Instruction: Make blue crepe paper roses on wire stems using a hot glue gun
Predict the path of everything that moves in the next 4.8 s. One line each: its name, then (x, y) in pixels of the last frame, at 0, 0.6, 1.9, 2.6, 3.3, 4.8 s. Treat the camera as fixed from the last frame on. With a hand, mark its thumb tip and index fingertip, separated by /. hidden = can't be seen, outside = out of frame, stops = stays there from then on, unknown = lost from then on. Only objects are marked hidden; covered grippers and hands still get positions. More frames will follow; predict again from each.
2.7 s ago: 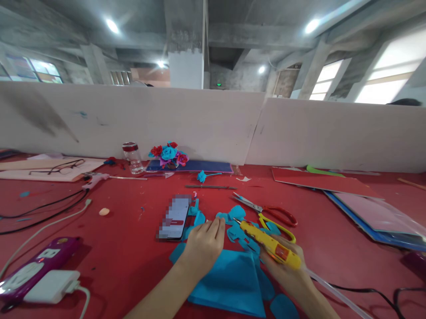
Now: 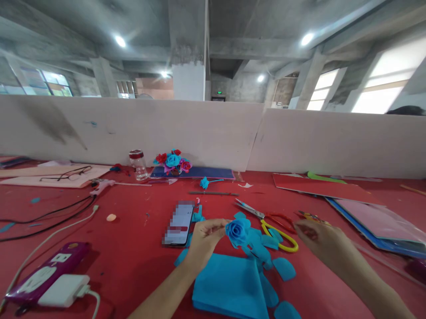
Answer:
large blue paper rose on wire stem: (238, 230) (229, 207) (200, 181) (189, 179) (203, 185) (210, 194)
left hand: (231, 226)/(234, 231) (228, 220)/(228, 221) (197, 198)/(198, 198) (189, 196)/(189, 195) (199, 201)/(202, 202) (214, 209)/(215, 211)

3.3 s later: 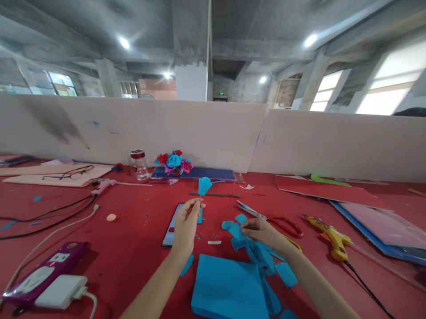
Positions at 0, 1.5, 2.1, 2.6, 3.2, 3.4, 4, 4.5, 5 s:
large blue paper rose on wire stem: (204, 186) (211, 195) (229, 213) (230, 208) (231, 206) (230, 204) (231, 204) (234, 205) (221, 199)
blue crepe paper petal: (288, 315) (288, 315) (288, 315) (288, 315) (288, 315) (288, 315) (288, 315) (271, 273) (255, 235)
blue crepe paper petal: (287, 274) (287, 274) (287, 274) (287, 274) (287, 274) (288, 276) (281, 289) (296, 307) (295, 311)
left hand: (199, 202)/(202, 203) (214, 211)/(215, 213) (235, 230)/(231, 240) (229, 224)/(225, 232) (223, 218)/(223, 228) (223, 217)/(221, 228) (223, 217)/(221, 227) (225, 219)/(224, 229) (227, 219)/(223, 228)

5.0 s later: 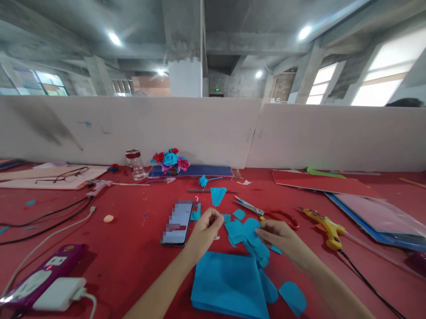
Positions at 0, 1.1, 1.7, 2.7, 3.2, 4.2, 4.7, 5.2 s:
large blue paper rose on wire stem: (218, 196) (226, 209) (225, 210) (227, 210) (227, 211) (225, 208) (225, 208) (215, 203)
blue crepe paper petal: (252, 229) (236, 219) (235, 225) stops
left hand: (224, 215)/(220, 224) (231, 227)/(226, 239) (230, 229)/(228, 242) (234, 230)/(234, 240) (235, 231)/(236, 238) (233, 231)/(233, 239) (232, 232)/(232, 243) (225, 222)/(226, 229)
right hand: (254, 229)/(262, 240) (232, 231)/(232, 238) (232, 234)/(236, 238) (236, 232)/(237, 240) (236, 234)/(238, 242) (233, 233)/(239, 243) (233, 234)/(239, 242) (237, 228)/(242, 238)

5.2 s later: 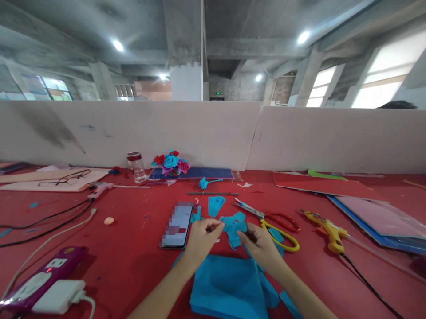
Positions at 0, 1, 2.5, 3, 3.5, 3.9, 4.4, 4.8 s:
yellow hot glue gun: (330, 229) (330, 229) (328, 229) (334, 220) (316, 214) (298, 208) (286, 218) (287, 221)
large blue paper rose on wire stem: (215, 206) (217, 206) (208, 201) (220, 205) (233, 209) stops
blue crepe paper petal: (234, 226) (232, 229) (217, 247) (233, 273) stops
left hand: (225, 225)/(226, 231) (229, 226)/(230, 234) (227, 222)/(224, 233) (231, 256)/(228, 258) (226, 222)/(225, 229) (226, 223)/(226, 227) (223, 220)/(225, 221) (222, 221)/(225, 219)
right hand: (237, 230)/(242, 241) (237, 230)/(243, 241) (324, 235)/(347, 253) (331, 226)/(335, 241) unknown

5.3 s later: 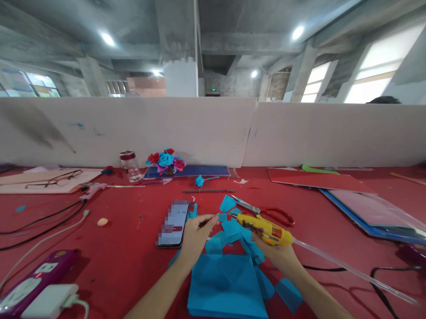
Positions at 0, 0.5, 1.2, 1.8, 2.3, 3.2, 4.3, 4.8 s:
yellow hot glue gun: (266, 230) (267, 230) (266, 229) (268, 230) (268, 231) hidden (269, 231) (297, 229)
large blue paper rose on wire stem: (228, 205) (229, 204) (229, 206) (230, 207) (230, 208) (230, 207) (227, 208) (222, 197)
left hand: (218, 216)/(220, 220) (220, 216)/(221, 223) (220, 217)/(223, 225) (223, 220)/(225, 229) (222, 220)/(224, 225) (222, 220)/(223, 227) (218, 219)/(220, 227) (212, 212)/(216, 212)
right hand: (252, 234)/(254, 234) (253, 233)/(258, 239) (254, 233)/(257, 234) (257, 234)/(261, 237) (259, 234)/(264, 238) unknown

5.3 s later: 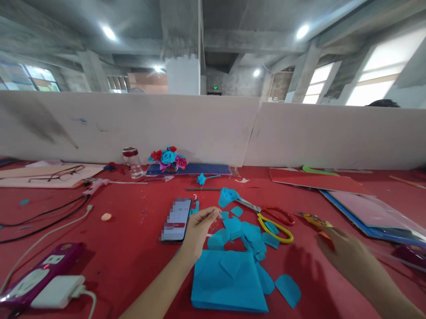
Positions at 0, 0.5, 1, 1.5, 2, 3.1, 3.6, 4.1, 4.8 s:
yellow hot glue gun: (321, 226) (331, 233) stops
large blue paper rose on wire stem: (228, 197) (225, 198) (225, 198) (228, 202) (233, 211) (237, 215) (236, 211) (239, 213) (239, 214)
blue crepe paper petal: (231, 265) (228, 260) (234, 225) (234, 226) (233, 227) (232, 226) (235, 225) (236, 226) (237, 227)
left hand: (218, 211)/(221, 213) (218, 210)/(220, 214) (219, 211)/(220, 213) (218, 213)/(221, 217) (221, 218)/(224, 223) (224, 221)/(229, 226) (225, 218)/(228, 225) (230, 222)/(231, 228) (231, 224)/(231, 229)
right hand: (314, 239)/(316, 241) (243, 269)/(226, 266) (236, 221)/(238, 228) (240, 218)/(239, 224) (237, 222)/(239, 225) (237, 217)/(251, 227) (244, 217)/(248, 223) stops

